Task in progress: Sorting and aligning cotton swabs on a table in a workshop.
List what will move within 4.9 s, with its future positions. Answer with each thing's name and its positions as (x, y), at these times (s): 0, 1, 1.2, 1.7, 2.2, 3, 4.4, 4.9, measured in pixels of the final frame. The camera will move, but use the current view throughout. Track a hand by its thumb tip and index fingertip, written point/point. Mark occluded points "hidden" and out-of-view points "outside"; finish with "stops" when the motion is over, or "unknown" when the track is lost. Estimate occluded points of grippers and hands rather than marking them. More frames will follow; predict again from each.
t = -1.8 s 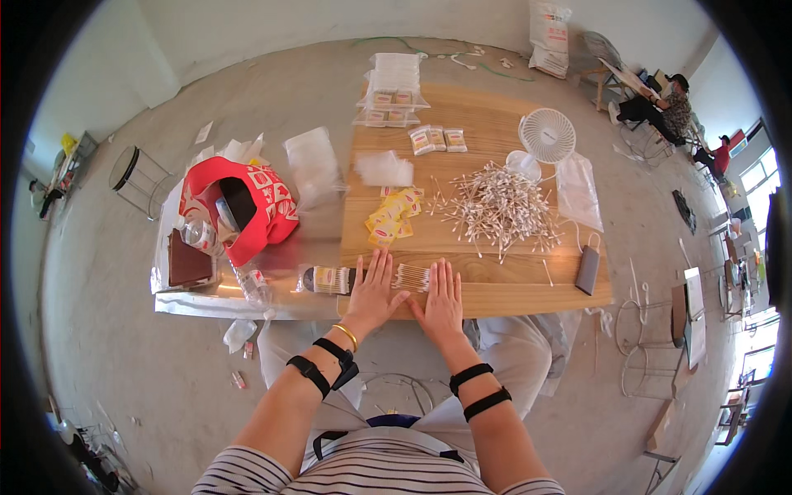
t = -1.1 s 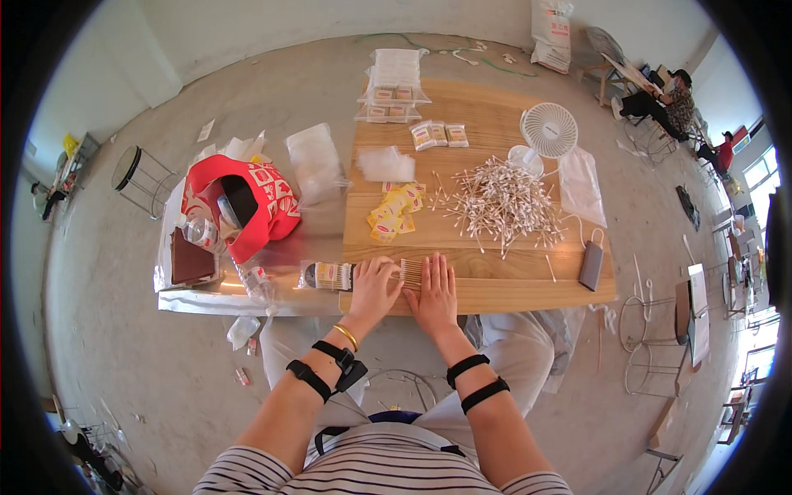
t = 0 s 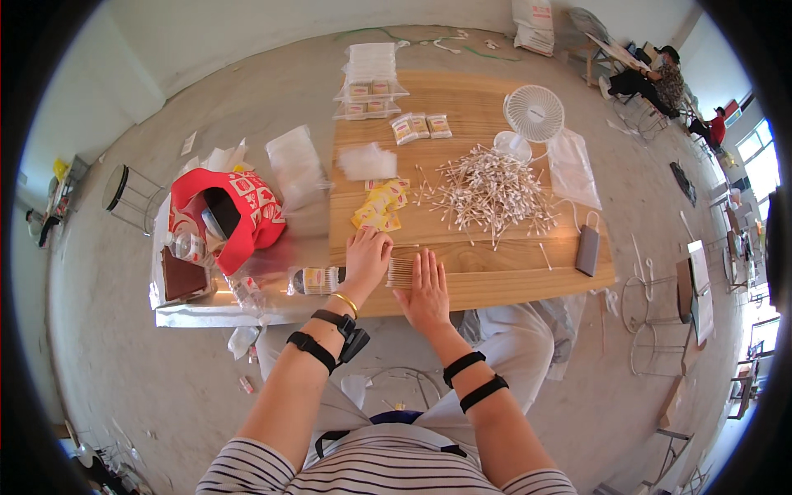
aligned bundle of cotton swabs: (401, 272) (407, 273) (405, 273) (405, 271) (402, 273) (359, 277) hidden hidden
left hand: (389, 248)/(388, 245) (407, 290)/(386, 251) (403, 296)/(378, 257) (405, 294)/(389, 251) (411, 291)/(384, 254) (298, 263)/(292, 262) (304, 259)/(306, 269) (310, 273)/(315, 269)
right hand: (396, 290)/(420, 255) (422, 289)/(436, 255) (411, 288)/(425, 253) (409, 286)/(418, 254) (408, 288)/(418, 254) (367, 291)/(375, 256) (324, 304)/(341, 262) (337, 289)/(344, 263)

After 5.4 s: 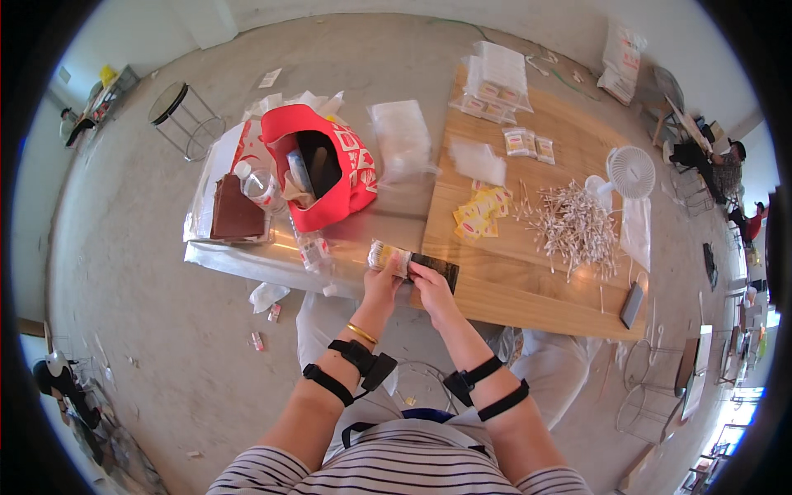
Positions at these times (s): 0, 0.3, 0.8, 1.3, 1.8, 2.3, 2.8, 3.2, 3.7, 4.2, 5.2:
clear packet of cotton swabs with yellow label: (389, 259) (389, 256) (357, 251) (418, 339) (463, 388) (506, 395) (497, 382) (497, 384) (495, 372) (481, 348) (468, 309)
left hand: (394, 252)/(394, 251) (394, 251)/(394, 250) (355, 247)/(362, 240) (424, 340)/(421, 322) (463, 374)/(464, 364) (504, 374)/(510, 367) (498, 346)/(492, 343) (492, 346)/(485, 341) (483, 346)/(477, 339) (469, 321)/(463, 320) (468, 296)/(457, 297)
right hand: (412, 278)/(406, 259) (414, 279)/(406, 265) (376, 261)/(377, 259) (442, 331)/(443, 326) (477, 396)/(474, 378) (524, 381)/(523, 372) (522, 368)/(520, 358) (519, 368)/(518, 361) (507, 350)/(512, 343) (496, 324)/(498, 320) (473, 296)/(480, 299)

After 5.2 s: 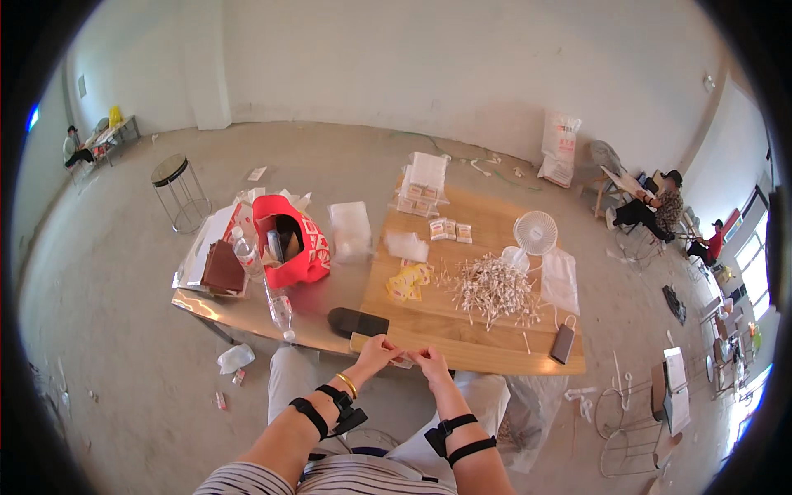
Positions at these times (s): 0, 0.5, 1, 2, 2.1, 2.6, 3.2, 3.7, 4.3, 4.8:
clear packet of cotton swabs with yellow label: (402, 359) (407, 347) (406, 353) (494, 184) (490, 195) (444, 231) (486, 241) stops
small empty clear plastic bag: hidden hidden hidden hidden hidden hidden hidden hidden (419, 249) (439, 252)
right hand: (408, 351)/(414, 354) (411, 341)/(418, 345) (405, 345)/(410, 346) (495, 198)/(500, 205) (490, 207)/(494, 212) (450, 237)/(455, 243) (487, 248)/(490, 252) (418, 246)/(427, 247) (418, 246)/(425, 247) (444, 250)/(441, 255)

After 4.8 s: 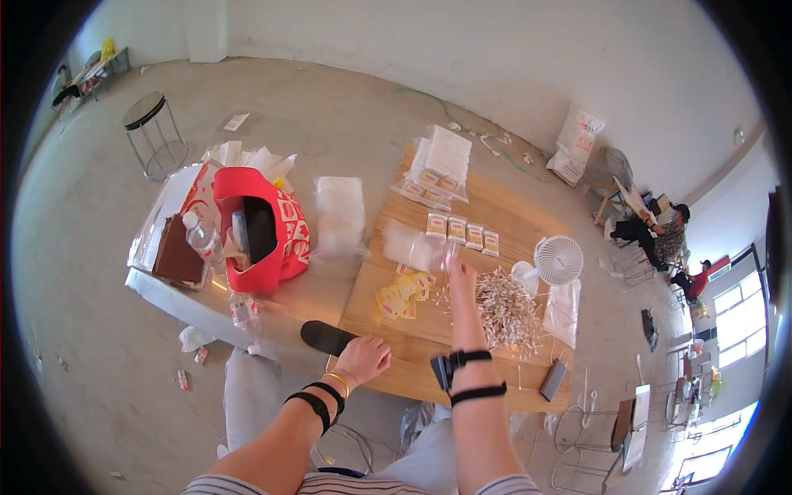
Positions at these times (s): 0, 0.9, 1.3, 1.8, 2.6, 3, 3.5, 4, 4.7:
small empty clear plastic bag: (443, 256) (362, 407) (395, 412) (412, 404) (421, 426) (412, 433) (353, 394) (303, 353) (289, 323)
left hand: (388, 355)/(382, 355) (373, 404)/(360, 403) (384, 409)/(374, 406) (393, 405)/(392, 409) (402, 430)/(426, 404) (403, 441)/(409, 416) (394, 453)/(409, 425) (306, 358)/(299, 330) (291, 339)/(294, 306)
right hand: (450, 257)/(444, 259) (366, 406)/(366, 402) (387, 415)/(389, 413) (398, 406)/(402, 407) (418, 414)/(417, 413) (410, 423)/(409, 421) (396, 420)/(390, 413) (388, 397)/(383, 394) (374, 410)/(367, 407)

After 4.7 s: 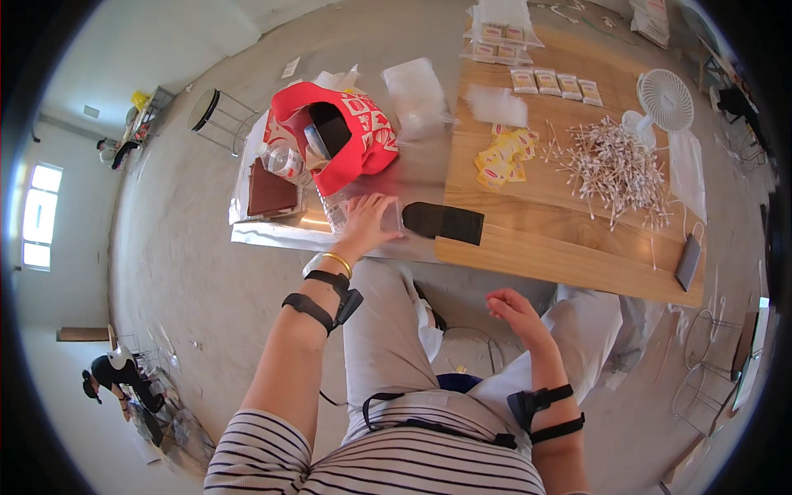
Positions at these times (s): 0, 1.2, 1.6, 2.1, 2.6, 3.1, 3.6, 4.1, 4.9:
small empty clear plastic bag: (391, 218) (420, 216) stops
small bunch of loose cotton swabs: hidden (551, 150) (551, 150) (552, 143) (554, 151) (542, 197) (543, 202) (542, 202) (523, 210)
left hand: (398, 235)/(394, 200) (439, 228)/(447, 194) (519, 234)/(527, 209) (518, 242)/(527, 218) stops
right hand: (492, 301)/(486, 299) (491, 292)/(489, 290) (547, 186)/(555, 179) (539, 142)/(560, 136) (553, 155)/(559, 151) (552, 207)/(553, 202) (551, 226)/(557, 214) (548, 243)/(555, 239) (530, 210)/(534, 206)

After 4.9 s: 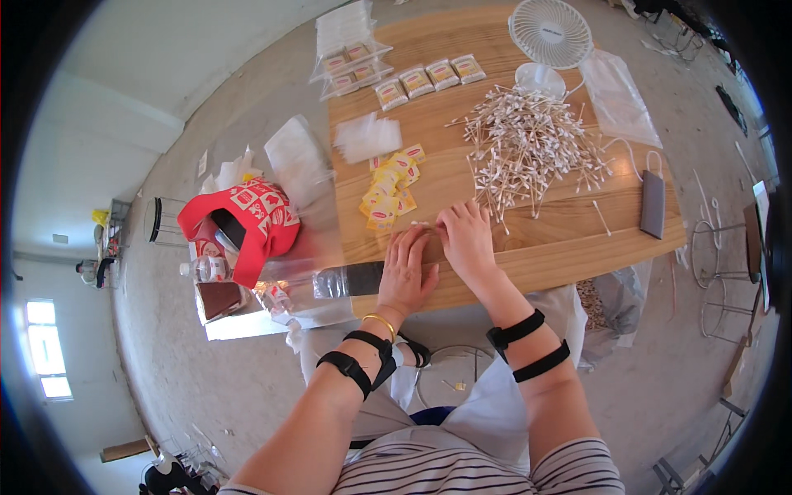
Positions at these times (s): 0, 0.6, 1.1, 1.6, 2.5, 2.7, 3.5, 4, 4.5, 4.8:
small bunch of loose cotton swabs: (432, 235) (437, 251) (439, 250) (439, 250) (438, 251) (438, 248) (438, 238) (428, 241) (434, 246) (426, 247)
right hand: (442, 230)/(443, 224) (475, 210)/(498, 199) (486, 202)/(503, 190) (491, 210)/(490, 204) (482, 220)/(485, 203) (481, 215)/(482, 207) (450, 227)/(452, 215) (439, 244)/(435, 222) (448, 250)/(445, 229) (433, 254)/(438, 242)

